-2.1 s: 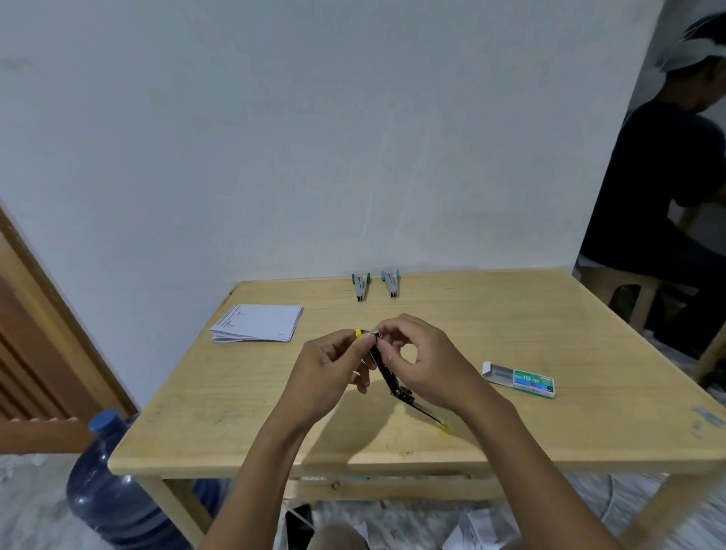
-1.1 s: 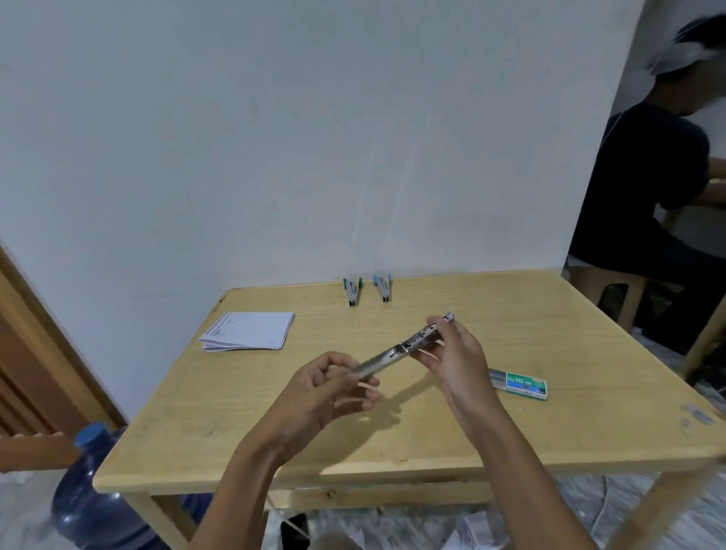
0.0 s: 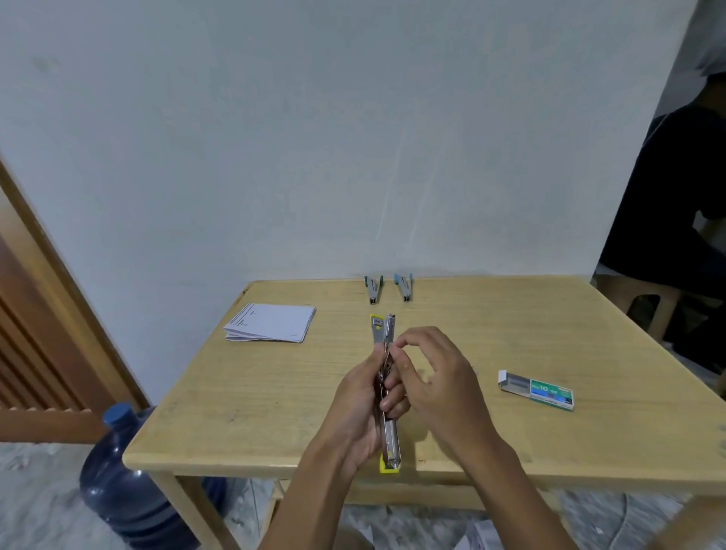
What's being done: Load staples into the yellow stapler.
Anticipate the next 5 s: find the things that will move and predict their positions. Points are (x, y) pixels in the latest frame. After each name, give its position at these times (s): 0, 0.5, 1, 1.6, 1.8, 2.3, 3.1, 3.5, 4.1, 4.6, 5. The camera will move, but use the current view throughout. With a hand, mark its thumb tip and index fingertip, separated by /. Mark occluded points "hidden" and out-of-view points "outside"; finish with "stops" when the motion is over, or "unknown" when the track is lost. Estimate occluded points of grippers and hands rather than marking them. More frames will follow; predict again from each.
yellow stapler: (386, 391) (382, 390) (379, 384) (424, 345) (403, 388) (398, 380) (397, 381) (398, 382) (399, 386) stops
left hand: (383, 341)/(394, 374) (379, 341)/(394, 365) (376, 338)/(390, 357) (431, 334)/(424, 353) (410, 342)/(415, 365) (401, 344)/(407, 359) (399, 346)/(407, 359) (400, 347)/(408, 358) stops
right hand: (395, 349)/(393, 347) (397, 356)/(396, 357) (389, 380)/(391, 383) (433, 371)/(426, 357) (470, 347)/(452, 337) (462, 361)/(435, 361) (514, 371)/(516, 383) (503, 341)/(493, 340) (411, 351)/(402, 347) (410, 343)/(399, 335) (405, 346)/(406, 336)

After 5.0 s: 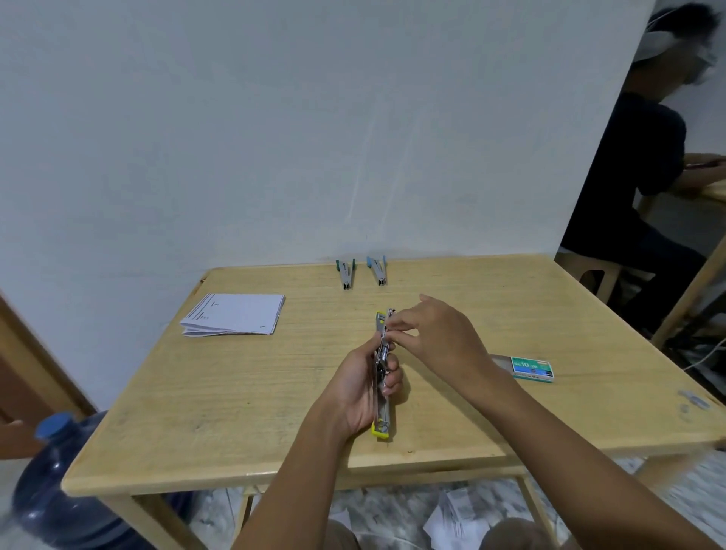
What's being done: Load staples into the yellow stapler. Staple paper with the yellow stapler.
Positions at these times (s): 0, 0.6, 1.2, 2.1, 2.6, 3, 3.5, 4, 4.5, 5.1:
yellow stapler: (382, 376) (382, 375) (379, 375) (380, 373) (381, 374) (378, 367) (381, 344) (398, 338) (395, 340) (385, 312)
left hand: (387, 334)/(395, 348) (382, 332)/(395, 354) (378, 333)/(393, 351) (373, 334)/(397, 347) (374, 334)/(397, 349) (373, 333)/(406, 349) (377, 332)/(407, 344) (391, 332)/(429, 351) (393, 329)/(431, 355) (268, 300)/(265, 313)
right hand: (386, 333)/(387, 323) (397, 351)/(384, 351) (391, 332)/(383, 320) (385, 329)/(383, 332) (381, 330)/(384, 339) (377, 390)/(369, 368) (400, 352)/(390, 335) (403, 296)/(384, 332) (401, 303)/(388, 327) (369, 271)/(368, 288)

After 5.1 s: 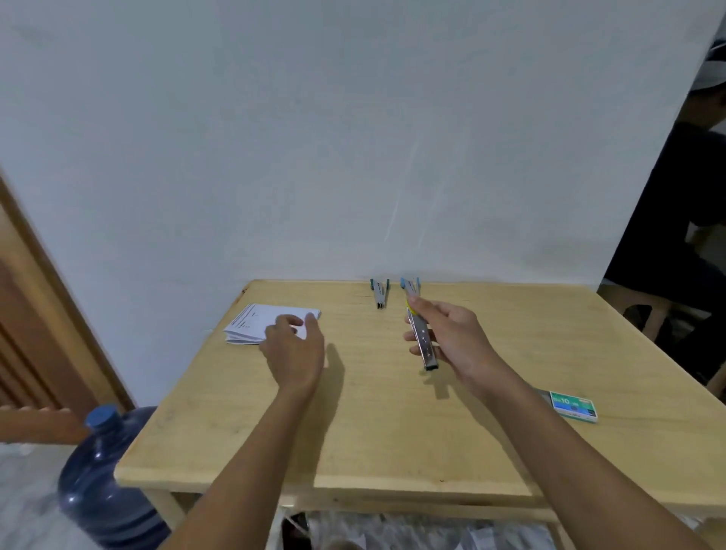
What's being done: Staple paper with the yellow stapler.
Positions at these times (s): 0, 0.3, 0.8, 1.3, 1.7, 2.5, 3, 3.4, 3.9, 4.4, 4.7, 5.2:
yellow stapler: (422, 336) (408, 325) (427, 330) (439, 377) (485, 351) (469, 395) (488, 392) (484, 401) (473, 401) (466, 404) (456, 409) (448, 388)
white paper stack: (268, 323) (268, 323) (287, 312) (385, 320) (422, 332) (451, 349) (436, 343) (430, 340) (421, 340) (416, 320) (416, 327) (407, 334)
left hand: (307, 314)/(303, 327) (270, 328)/(227, 327) (260, 316)/(260, 317) (345, 310)/(356, 310) (380, 324)/(382, 314) (410, 315)/(439, 334) (418, 339)/(414, 342) (408, 329)/(404, 326) (410, 351)/(407, 339) (426, 346)/(429, 348) (428, 352)/(435, 354) (429, 358)/(428, 349)
right hand: (409, 294)/(405, 310) (392, 282)/(389, 297) (388, 311)/(389, 329) (411, 319)/(404, 318) (441, 328)/(439, 322) (433, 336)/(437, 346) (459, 331)/(446, 326) (448, 338)/(453, 352) (438, 348)/(442, 358) (433, 338)/(432, 339) (429, 359)/(422, 348) (421, 366)/(429, 335)

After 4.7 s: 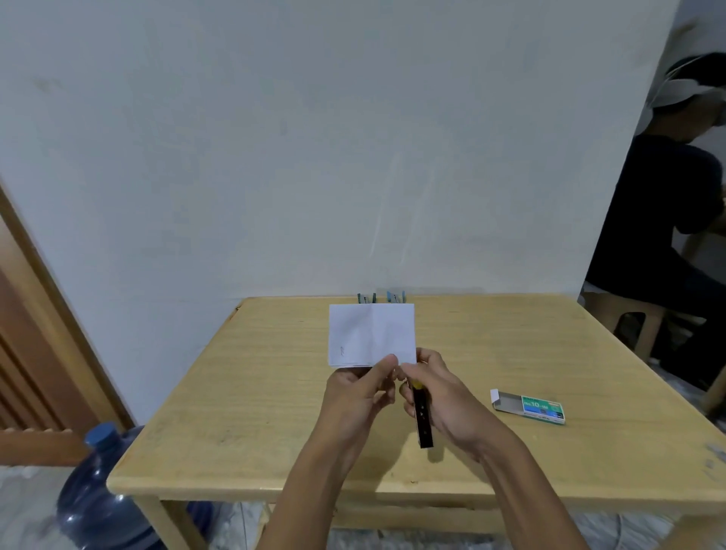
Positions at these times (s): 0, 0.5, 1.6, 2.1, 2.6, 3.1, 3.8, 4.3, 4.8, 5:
yellow stapler: (422, 413) (413, 393) (391, 389) (405, 399) (400, 395) (402, 396) (426, 416) (399, 389) (372, 368) (354, 351)
white paper stack: (372, 335) (367, 342) (341, 343) (352, 341) (366, 327) (375, 325) (342, 340) (268, 338) (267, 332) (267, 332)
left hand: (396, 359)/(402, 361) (396, 365)/(398, 357) (380, 365)/(386, 359) (391, 366)/(396, 369) (400, 378)/(389, 341) (403, 382)/(410, 383) (332, 348)/(339, 353) (280, 363)/(270, 348) (280, 347)/(261, 338) (276, 349)/(264, 343)
right hand: (395, 365)/(393, 356) (385, 372)/(398, 344) (356, 386)/(385, 329) (369, 366)/(391, 327) (377, 344)/(382, 333) (393, 338)/(379, 343) (389, 362)/(390, 371) (379, 391)/(401, 352) (360, 363)/(377, 328) (350, 347)/(364, 321)

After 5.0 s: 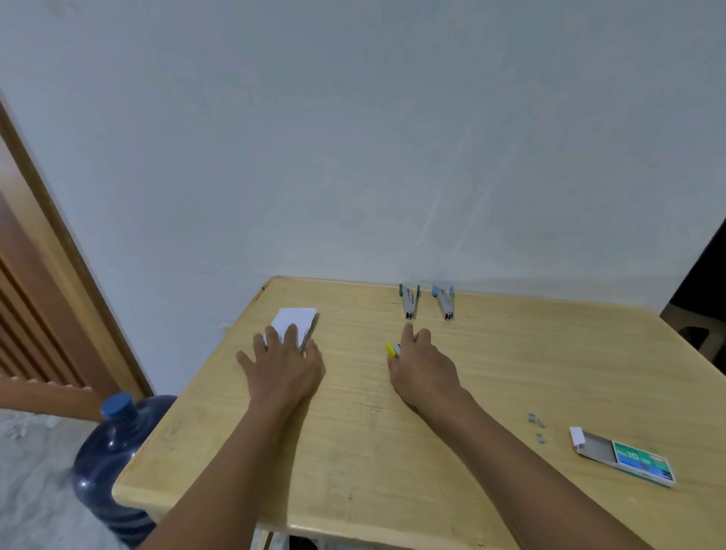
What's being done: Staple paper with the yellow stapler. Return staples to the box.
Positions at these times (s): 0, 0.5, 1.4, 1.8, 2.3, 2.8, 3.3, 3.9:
yellow stapler: (395, 352) (380, 338) (376, 297) stops
green and blue staple box: (624, 457) (624, 457) (624, 457) (624, 457) (616, 450) (605, 458) (601, 462) (600, 468)
left hand: (308, 342)/(293, 332) (302, 345)/(296, 344) (307, 341)/(299, 331) (325, 345)/(318, 337) (543, 436)/(528, 415) (570, 447)/(570, 438) (577, 454)/(576, 447) (584, 468)/(572, 437)
right hand: (393, 349)/(410, 319) (379, 357)/(386, 350) (372, 317)/(381, 304) (445, 395)/(440, 383) (635, 467)/(635, 431) (617, 466)/(604, 438) (610, 473)/(597, 444) (602, 475)/(586, 442)

